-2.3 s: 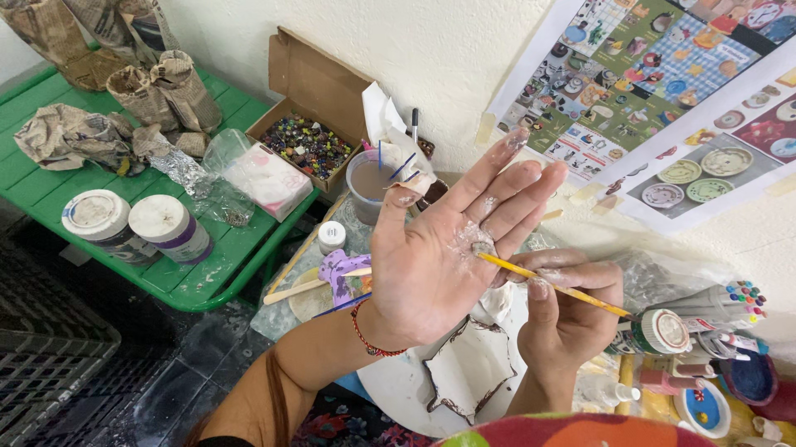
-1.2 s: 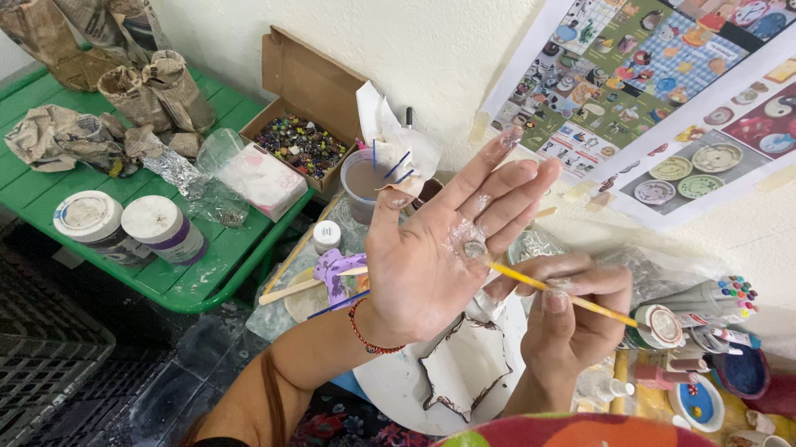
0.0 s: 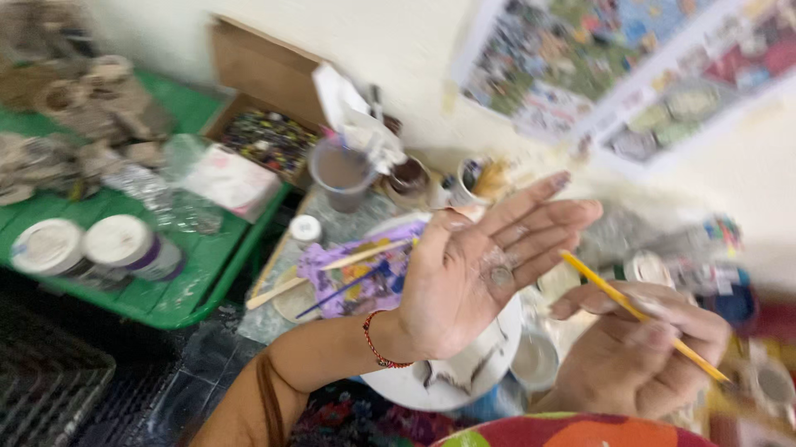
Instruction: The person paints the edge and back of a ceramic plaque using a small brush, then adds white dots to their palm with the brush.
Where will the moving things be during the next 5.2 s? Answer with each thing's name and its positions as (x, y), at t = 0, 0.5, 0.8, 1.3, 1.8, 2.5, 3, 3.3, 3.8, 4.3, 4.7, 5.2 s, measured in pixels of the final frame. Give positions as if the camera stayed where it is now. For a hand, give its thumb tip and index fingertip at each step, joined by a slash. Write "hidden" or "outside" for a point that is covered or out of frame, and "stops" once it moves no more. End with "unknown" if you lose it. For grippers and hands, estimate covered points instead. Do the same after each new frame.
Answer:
thin yellow paintbrush: (644, 315) (581, 379) (572, 388) (611, 395) (597, 371) (608, 380) (593, 372) (581, 374) (575, 377) (575, 369) (581, 370) (583, 368)
small gray clay lump: (500, 276) (557, 335) (564, 338) (560, 315) (559, 308) (564, 300) (551, 309) (549, 312) (541, 309) (536, 304) (539, 310) (532, 314)
left hand: (467, 206)/(558, 184) (557, 277)/(616, 286) (567, 278)/(627, 290) (551, 236)/(630, 246) (538, 233)/(626, 233) (525, 209)/(631, 215) (514, 208)/(630, 220) (518, 208)/(628, 220) (516, 214)/(621, 222) (507, 216)/(613, 226) (514, 229)/(618, 230) (515, 221)/(617, 236)
right hand: (658, 330)/(651, 310) (571, 373)/(581, 377) (556, 377)/(565, 382) (633, 407)/(639, 407) (604, 366)/(619, 381) (621, 381)/(632, 392) (600, 374)/(609, 379) (586, 378)/(602, 379) (581, 379)/(597, 380) (575, 369)/(589, 369) (581, 370)/(591, 370) (591, 372)/(599, 369)

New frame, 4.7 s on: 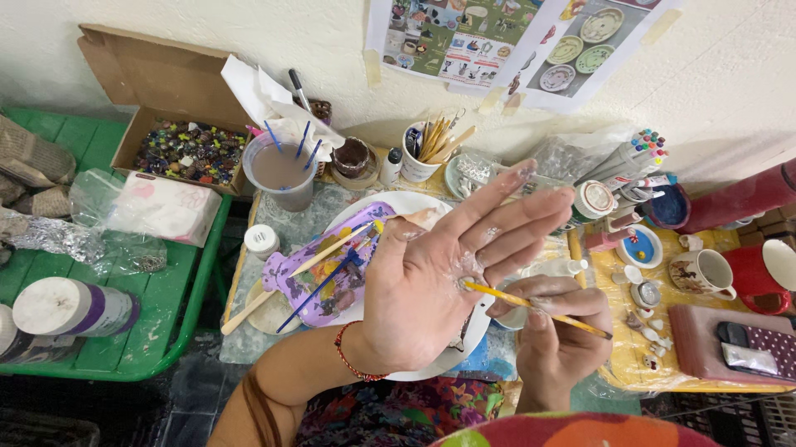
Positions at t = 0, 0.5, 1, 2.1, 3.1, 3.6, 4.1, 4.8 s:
thin yellow paintbrush: (536, 308) (538, 305) (527, 309) (514, 324) (516, 297) (512, 325) (496, 317) (514, 311)
small gray clay lump: (466, 283) (463, 287) (457, 289) (457, 274) (454, 262) (459, 263) (457, 266) (460, 280)
left hand: (413, 208)/(519, 169) (413, 197)/(522, 174) (413, 196)/(521, 176) (426, 189)/(496, 166) (431, 204)/(504, 176) (378, 204)/(475, 150) (346, 232)/(441, 148) (348, 275)/(457, 194)
right hand: (536, 308)/(546, 304) (545, 307)/(552, 300) (532, 312)/(538, 304) (516, 326)/(536, 320) (515, 296)/(534, 293) (521, 327)/(531, 322) (501, 329)/(518, 316) (526, 316)/(535, 315)

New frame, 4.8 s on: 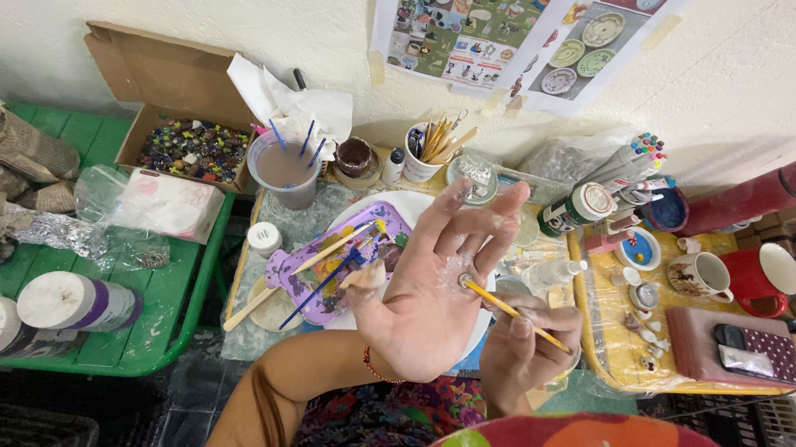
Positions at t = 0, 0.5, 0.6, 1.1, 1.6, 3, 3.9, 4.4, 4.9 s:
thin yellow paintbrush: (515, 314) (503, 320) (503, 320) (509, 311) (522, 321) (534, 317) (588, 300) (579, 327) (515, 328)
small gray clay lump: (465, 281) (456, 273) (456, 273) (458, 268) (447, 271) (473, 273) hidden hidden (447, 295)
left hand: (355, 274)/(463, 197) (349, 240)/(448, 171) (351, 238)/(449, 172) (353, 252)/(448, 186) (328, 266)/(427, 188) (359, 215)/(480, 138) (471, 240)/(533, 174) (444, 253)/(552, 215) (382, 236)/(483, 194)
right hand: (527, 319)/(536, 319) (507, 324)/(524, 319) (505, 322)/(524, 319) (518, 316)/(530, 315) (532, 331)/(544, 322) (535, 318)/(547, 312) (600, 315)/(601, 305) (599, 340)/(586, 331) (531, 329)/(535, 328)

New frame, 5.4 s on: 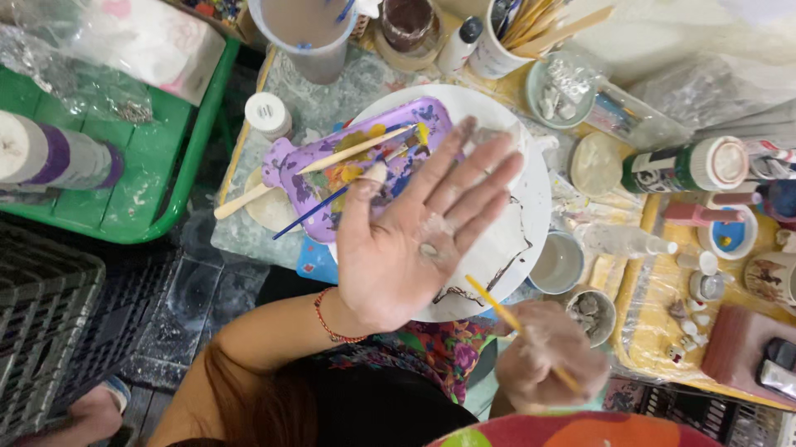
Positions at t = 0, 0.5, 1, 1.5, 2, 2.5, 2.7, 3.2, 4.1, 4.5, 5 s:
thin yellow paintbrush: (520, 330) (476, 331) (469, 326) (487, 327) (504, 303) (502, 302) (535, 333) (551, 301) (529, 324) (529, 339) (536, 347)
small gray clay lump: (430, 251) (428, 260) (420, 257) (418, 264) (427, 268) (424, 270) (422, 268) (385, 257) hidden hidden hidden
left hand: (370, 162)/(469, 124) (377, 183)/(470, 157) (365, 181)/(472, 159) (369, 181)/(469, 163) (406, 215)/(501, 201) (387, 213)/(478, 189) (386, 213)/(463, 188) (379, 237)/(394, 199) (421, 275)/(439, 238) (475, 324)/(499, 277) (486, 307)/(508, 263)
right hand: (538, 348)/(543, 327) (474, 336)/(490, 329) (463, 330)/(479, 323) (493, 338)/(494, 318) (532, 308)/(523, 289) (527, 312)/(521, 302) (561, 344)/(551, 327) (547, 292)/(556, 297) (538, 323)/(548, 327) (525, 337)/(538, 339) (521, 340)/(532, 340)

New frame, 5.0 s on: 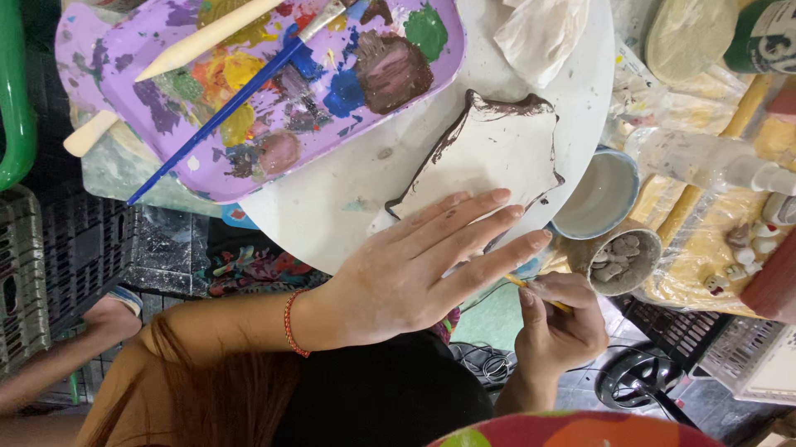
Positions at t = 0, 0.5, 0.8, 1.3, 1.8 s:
right hand: (527, 285)/(541, 287) (526, 279)/(543, 282) (536, 283)/(550, 286) (526, 280)/(544, 279) (544, 286)/(560, 292)

